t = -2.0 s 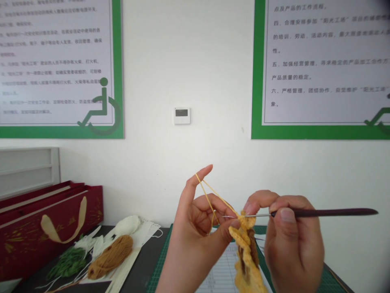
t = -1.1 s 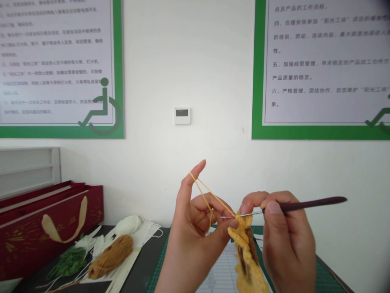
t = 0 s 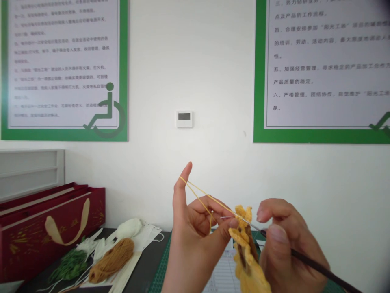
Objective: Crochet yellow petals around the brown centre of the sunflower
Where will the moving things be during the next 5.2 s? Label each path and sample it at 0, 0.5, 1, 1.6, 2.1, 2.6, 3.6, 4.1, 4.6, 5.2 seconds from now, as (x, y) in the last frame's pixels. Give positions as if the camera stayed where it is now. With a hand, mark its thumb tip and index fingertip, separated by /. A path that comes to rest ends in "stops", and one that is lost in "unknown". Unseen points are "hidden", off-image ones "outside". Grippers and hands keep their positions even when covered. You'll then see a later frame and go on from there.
crochet hook with dark handle: (296, 254) (275, 221) (281, 253) (289, 237) (289, 235) (268, 211) (270, 252) (267, 209) (280, 209) (301, 242)
crocheted sunflower: (246, 254) (248, 252) (244, 253) (246, 254) (248, 254) (237, 261) (243, 254) (243, 257) (241, 259) (240, 262)
yellow yarn strand: (197, 195) (198, 195) (199, 198) (202, 200) (209, 203) (208, 202) (208, 205) (200, 203) (203, 205) (204, 207)
left hand: (241, 214)/(187, 166) (244, 216)/(191, 166) (241, 213)/(193, 171) (244, 214)/(195, 174) (249, 230)/(208, 177) (242, 235)/(211, 174) (245, 221)/(207, 182) (242, 223)/(201, 177) (237, 219)/(207, 179) (236, 218)/(207, 184)
right hand: (268, 221)/(268, 251) (263, 202)/(257, 225) (241, 230)/(248, 232) (258, 225)/(260, 225) (262, 228)/(263, 230) (266, 203)/(260, 216) (249, 226)/(250, 232) (258, 213)/(253, 214) (269, 215)/(264, 216) (269, 235)/(262, 237)

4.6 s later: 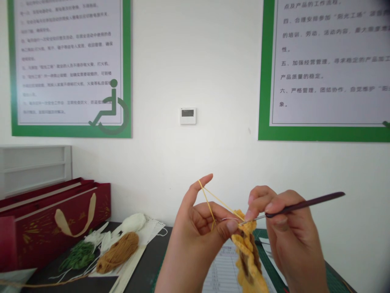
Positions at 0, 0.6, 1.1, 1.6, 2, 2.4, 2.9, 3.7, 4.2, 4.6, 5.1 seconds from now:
crochet hook with dark handle: (289, 208) (313, 242) (287, 246) (265, 249) (258, 231) (308, 242) (273, 210) (288, 211) (284, 209) (274, 212) (255, 210)
crocheted sunflower: (248, 257) (247, 260) (251, 256) (253, 253) (240, 236) (246, 248) (246, 246) (253, 260) (249, 264) (245, 267) (251, 257)
yellow yarn strand: (208, 202) (209, 204) (212, 202) (211, 200) (205, 198) (201, 197) (206, 195) (226, 204) (230, 207) (229, 209) (212, 197)
left hand: (244, 217)/(211, 177) (243, 216)/(212, 181) (242, 215)/(217, 180) (250, 218)/(214, 177) (245, 211)/(208, 177) (238, 209)/(199, 171) (243, 210)/(210, 172) (250, 240)/(236, 184) (246, 244)/(243, 188) (246, 247)/(245, 198) (249, 223)/(213, 167)
right hand: (278, 214)/(272, 214) (278, 234)/(270, 236) unknown

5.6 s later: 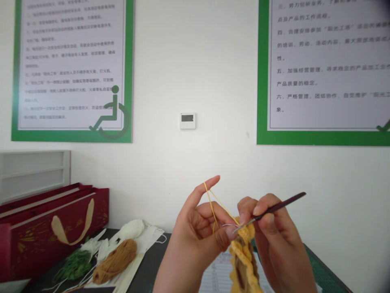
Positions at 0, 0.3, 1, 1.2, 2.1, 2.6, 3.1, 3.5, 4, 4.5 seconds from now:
crochet hook with dark handle: (269, 212) (285, 214) (310, 262) (275, 250) (249, 242) (271, 212) (260, 246) (288, 220) (271, 216) (284, 227)
crocheted sunflower: (245, 260) (247, 262) (246, 262) (246, 262) (239, 250) (240, 256) (243, 264) (242, 263) (245, 261) (240, 255)
yellow yarn strand: (211, 203) (214, 207) (214, 208) (214, 207) (210, 209) (207, 205) (221, 211) (219, 211) (215, 205) (212, 200)
left hand: (246, 224)/(217, 178) (248, 225)/(224, 185) (243, 222)/(227, 187) (246, 223)/(226, 187) (248, 226)/(220, 188) (248, 228)/(221, 184) (257, 236)/(229, 188) (246, 248)/(233, 191) (254, 235)/(227, 183) (225, 210)/(222, 186)
right hand: (265, 216)/(257, 219) (278, 216)/(269, 221) (272, 245)/(267, 247) (270, 242)/(269, 259) (245, 240)/(245, 253) (266, 212)/(257, 224) (254, 235)/(261, 246) (281, 218)/(274, 223) (256, 218)/(250, 219) (252, 218)/(248, 221)

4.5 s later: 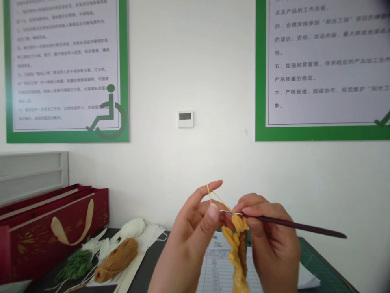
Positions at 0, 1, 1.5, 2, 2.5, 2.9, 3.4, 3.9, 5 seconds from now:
crochet hook with dark handle: (282, 222) (274, 211) (269, 207) (269, 209) (272, 210) (272, 211) (274, 214) (271, 212) (262, 209)
crocheted sunflower: (238, 251) (234, 249) (234, 249) (233, 250) (233, 251) (232, 250) (229, 249) (230, 251) (230, 253)
yellow yarn strand: (210, 197) (211, 204) (212, 206) (211, 206) (211, 206) (210, 205) (209, 204) stops
left hand: (222, 207)/(220, 184) (240, 217)/(220, 187) (240, 223)/(220, 190) (242, 227)/(222, 190) (241, 225)/(221, 190) (242, 221)/(222, 188) (240, 214)/(221, 187) stops
right hand: (250, 214)/(246, 217) (244, 207)/(241, 207) (241, 205)/(238, 205) (242, 206)/(238, 206) (243, 209)/(239, 208) (243, 209)/(239, 208) (244, 211)/(243, 211) (246, 210)/(243, 210) (247, 208)/(246, 209)

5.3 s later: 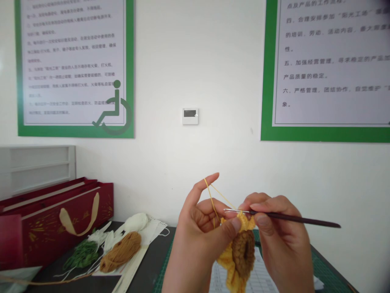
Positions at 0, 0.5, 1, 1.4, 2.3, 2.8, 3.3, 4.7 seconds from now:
crochet hook with dark handle: (282, 216) (295, 238) (294, 235) (299, 236) (308, 242) (310, 253) (306, 241) (286, 254)
crocheted sunflower: (239, 252) (240, 251) (246, 254) (246, 254) (241, 258) (242, 259) (245, 265) (249, 261)
yellow yarn strand: (211, 199) (211, 198) (217, 202) (215, 202) (215, 206) (216, 206) (217, 208) (218, 204)
left hand: (247, 215)/(216, 175) (251, 219)/(216, 174) (259, 228)/(225, 180) (256, 221)/(221, 179) (254, 227)/(228, 188) (252, 226)/(229, 188) (249, 224)/(231, 188) (258, 219)/(230, 183)
right hand: (257, 212)/(256, 212) (250, 221)/(251, 216) (255, 221)/(256, 218) (258, 222)/(260, 220) (278, 232)/(277, 230) (275, 236)/(277, 235) (280, 234)/(282, 231) (259, 234)/(266, 234)

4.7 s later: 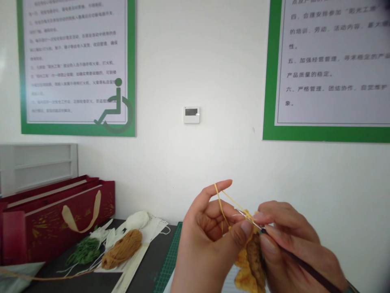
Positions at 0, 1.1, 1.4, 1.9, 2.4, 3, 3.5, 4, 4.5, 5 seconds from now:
crochet hook with dark handle: (289, 255) (295, 206) (278, 213) (296, 222) (296, 227) (300, 231) (300, 227) (311, 247) (297, 211) (292, 255)
crocheted sunflower: (252, 260) (250, 251) (251, 246) (259, 250) (264, 257) (259, 252) (253, 251) (256, 251) (256, 265) (255, 260)
yellow yarn strand: (220, 203) (220, 200) (219, 199) (230, 204) (235, 207) (224, 199) (221, 201) (221, 201) (232, 206) (233, 207)
left hand: (261, 219)/(232, 182) (253, 215)/(236, 183) (257, 214)/(236, 183) (243, 213)/(241, 188) (257, 242)/(245, 195) (245, 207)/(238, 185) (262, 218)/(227, 182) (268, 220)/(228, 178) (278, 241)/(246, 189) (276, 234)/(248, 190)
right hand: (262, 233)/(269, 234) (283, 205)/(275, 217) (263, 212)/(261, 215) (266, 215)/(269, 217) (270, 224)/(270, 224) (263, 217)/(265, 219) (271, 218)/(270, 217) (266, 225)/(270, 223) (299, 207)/(289, 217) (265, 229)/(272, 230)

